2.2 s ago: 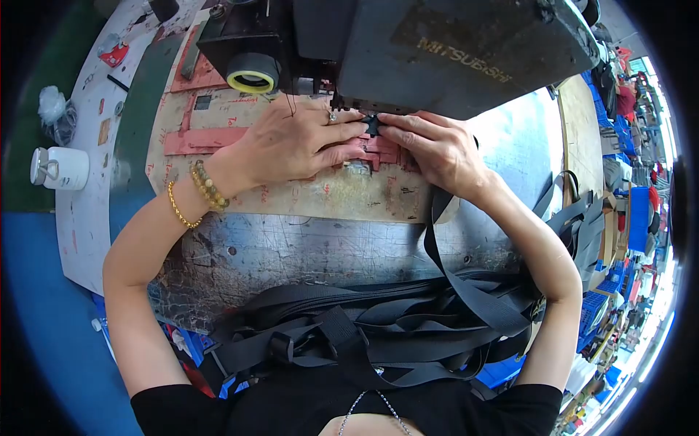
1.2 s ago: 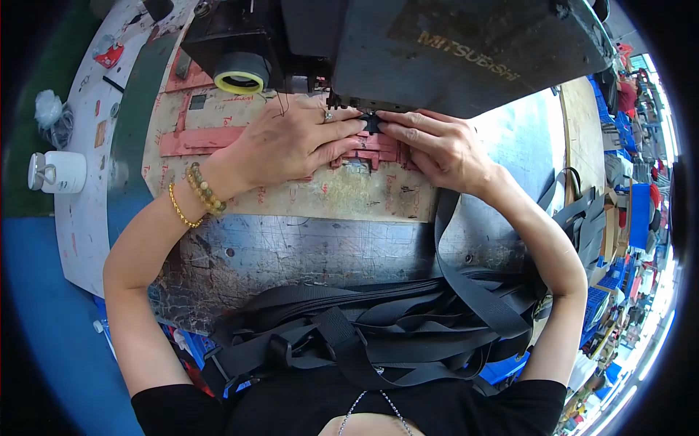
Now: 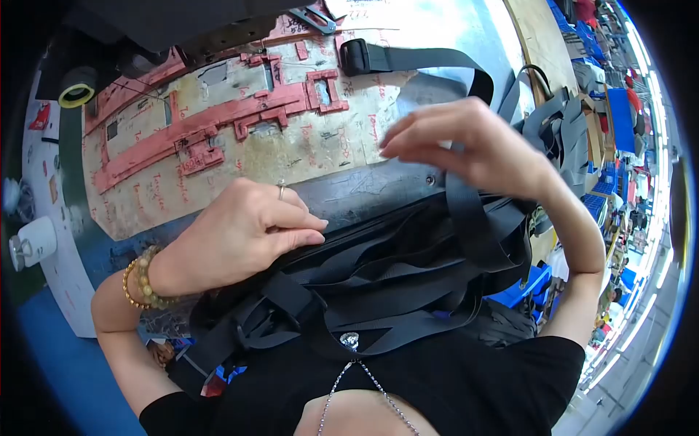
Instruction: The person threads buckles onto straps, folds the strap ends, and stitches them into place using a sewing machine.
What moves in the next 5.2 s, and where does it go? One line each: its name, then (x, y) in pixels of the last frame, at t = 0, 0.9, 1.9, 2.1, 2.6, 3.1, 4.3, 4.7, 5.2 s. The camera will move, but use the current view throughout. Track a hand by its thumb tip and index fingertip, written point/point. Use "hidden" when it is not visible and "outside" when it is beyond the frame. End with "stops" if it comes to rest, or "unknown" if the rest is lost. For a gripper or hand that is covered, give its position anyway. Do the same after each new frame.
bundle of black webbing straps: (355, 238) (312, 202) (273, 281) (283, 132) (347, 212) (347, 212) (244, 245) (267, 255) (267, 255)
black webbing strap with buckle: hidden hidden hidden hidden hidden hidden (227, 215) (314, 189) (347, 168)
left hand: (309, 241)/(317, 230) (251, 271)/(245, 244) (202, 406)/(180, 367) (155, 244)/(159, 192) (316, 324)/(300, 295) (343, 297)/(333, 272) (128, 314)/(100, 273) (254, 209)/(255, 174) (258, 168)/(261, 135)
right hand: (408, 135)/(389, 118) (376, 197)/(389, 190) (407, 224)/(402, 208) (425, 121)/(420, 103) (525, 262)/(527, 252) (556, 110)/(566, 128) (464, 169)/(465, 154) (347, 156)/(318, 145) (334, 203)/(292, 134)

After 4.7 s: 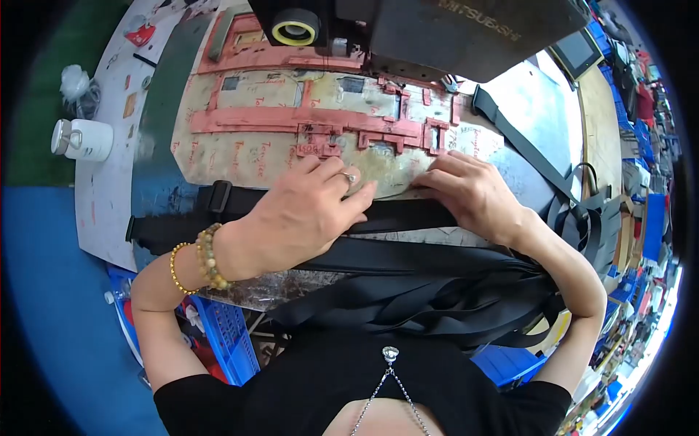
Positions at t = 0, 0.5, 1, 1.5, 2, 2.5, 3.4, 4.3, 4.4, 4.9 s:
black webbing strap with buckle: (399, 213) (441, 204) (432, 205) (419, 208) (429, 215) (433, 225) (433, 211) (410, 123) (410, 114) (413, 112)
left hand: (358, 208)/(374, 181) (387, 177)/(410, 154) (399, 217)/(402, 190) (390, 209)/(377, 203) (395, 198)/(387, 198) (413, 219)/(396, 190) (399, 189)/(406, 171) (377, 124)/(389, 114) (374, 124)/(384, 113) (364, 116)/(388, 107)
right hand: (439, 195)/(422, 178) (435, 225)/(430, 163) (425, 181)/(421, 176) (423, 184)/(420, 180) (427, 189)/(413, 167) (419, 196)/(418, 181) (418, 193)/(422, 197) (403, 108)/(403, 120) (403, 98)/(407, 113) (406, 99)/(419, 115)

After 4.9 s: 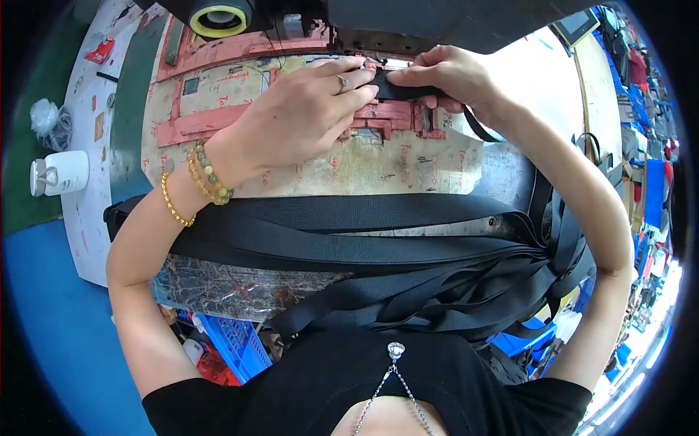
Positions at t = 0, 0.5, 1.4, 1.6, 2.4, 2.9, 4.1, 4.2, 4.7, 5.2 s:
black webbing strap with buckle: (539, 128) (539, 128) (539, 128) (539, 128) (539, 128) (539, 128) (539, 128) (498, 89) (574, 96) (572, 136)
black webbing strap with buckle: (399, 89) (403, 88) (386, 78) (385, 79) (384, 71) (384, 67) (423, 107) (469, 86) (567, 80) (605, 100)
left hand: (342, 102)/(369, 88) (338, 109)/(368, 88) (348, 107)/(367, 84) (339, 108)/(364, 90) (344, 94)/(365, 79) (344, 89)/(365, 76) (346, 170)/(349, 141) (338, 196)/(341, 171) (376, 231)/(387, 205) (295, 206)/(310, 190)
right hand: (390, 76)/(406, 93) (383, 74)/(395, 75) (412, 109)/(387, 91) (416, 114)/(388, 98) (422, 92)/(392, 76) (420, 86)/(393, 71) (454, 131)/(439, 123) (498, 118)/(483, 107) (555, 116)/(559, 105) (494, 205)/(489, 196)

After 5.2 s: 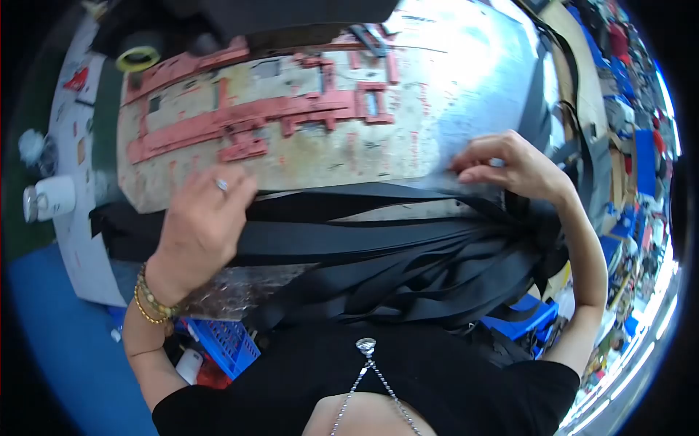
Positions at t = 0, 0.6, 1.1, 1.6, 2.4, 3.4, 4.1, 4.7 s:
black webbing strap with buckle: (360, 193) (273, 226) (363, 143) (340, 175) (358, 223) (365, 212) (362, 159) (332, 127)
left hand: (246, 204)/(256, 187) (174, 235)/(181, 174) (266, 169)/(265, 159) (309, 173)/(316, 148) (313, 239)/(303, 208) (326, 201)/(314, 170) (316, 151)/(320, 132) (303, 128)/(311, 115)
right hand: (455, 183)/(450, 175) (354, 256)/(322, 163) (481, 139)/(443, 129) (361, 198)/(339, 175) (335, 189)/(335, 178) (342, 179)/(336, 171) (340, 161)/(344, 172) (323, 114)/(327, 130)

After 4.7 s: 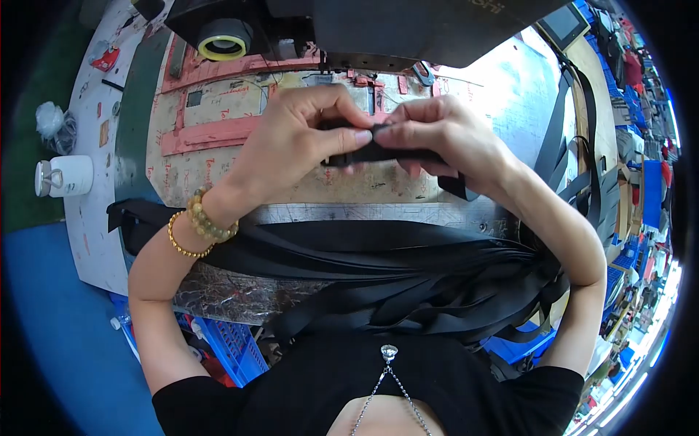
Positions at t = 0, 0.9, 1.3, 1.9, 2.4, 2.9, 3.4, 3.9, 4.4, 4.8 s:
black webbing strap with buckle: (388, 150) (389, 103) (391, 102) (372, 96) (369, 96) (369, 96) (371, 96) (371, 83) (370, 88) (374, 120)
left hand: (361, 147)/(369, 136) (338, 116)/(357, 102) (346, 122)/(355, 107) (339, 125)/(360, 107) (349, 124)/(356, 106) (350, 123)/(356, 103) (358, 124)/(360, 104) (349, 104)/(349, 91) (343, 110)/(358, 92) (331, 135)/(348, 109)
right hand: (381, 137)/(382, 152) (372, 87)/(385, 101) (386, 96)/(391, 93) (404, 124)/(376, 109) (410, 118)/(382, 105) (414, 116)/(386, 97) (410, 117)/(384, 99) (412, 100)/(384, 83) (417, 102)/(386, 90) (423, 123)/(402, 115)

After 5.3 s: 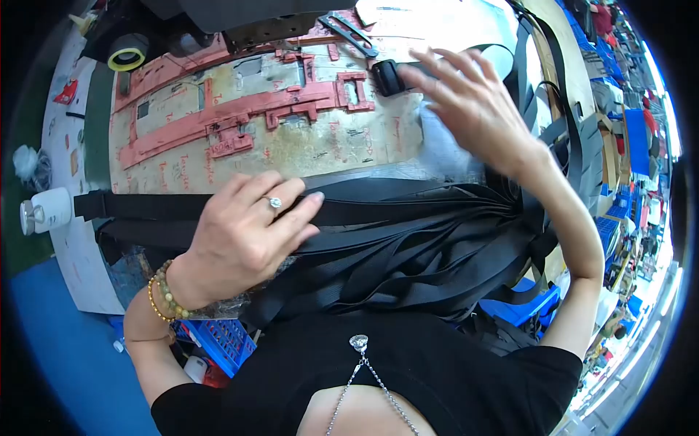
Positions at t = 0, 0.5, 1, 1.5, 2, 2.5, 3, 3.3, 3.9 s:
black webbing strap with buckle: (391, 76) (423, 64) stops
black webbing strap with buckle: (377, 191) (381, 185) (359, 96) (314, 194) (343, 193) (339, 190) (338, 190) (341, 188) (314, 147)
left hand: (300, 217)/(308, 193) (345, 203)/(358, 175) (255, 169)/(268, 132) (286, 209)/(291, 177) (290, 218)/(287, 205) (306, 189)/(293, 180) (303, 187)/(289, 151) (297, 188)/(306, 156) (290, 153)/(294, 131)
right hand: (427, 96)/(407, 70) (403, 177)/(410, 179) (525, 98)/(530, 95) (323, 211)/(311, 206) (331, 156)/(326, 144) (318, 154)/(309, 138) (329, 167)/(326, 156) (332, 175)/(336, 173) (325, 142)/(324, 145)

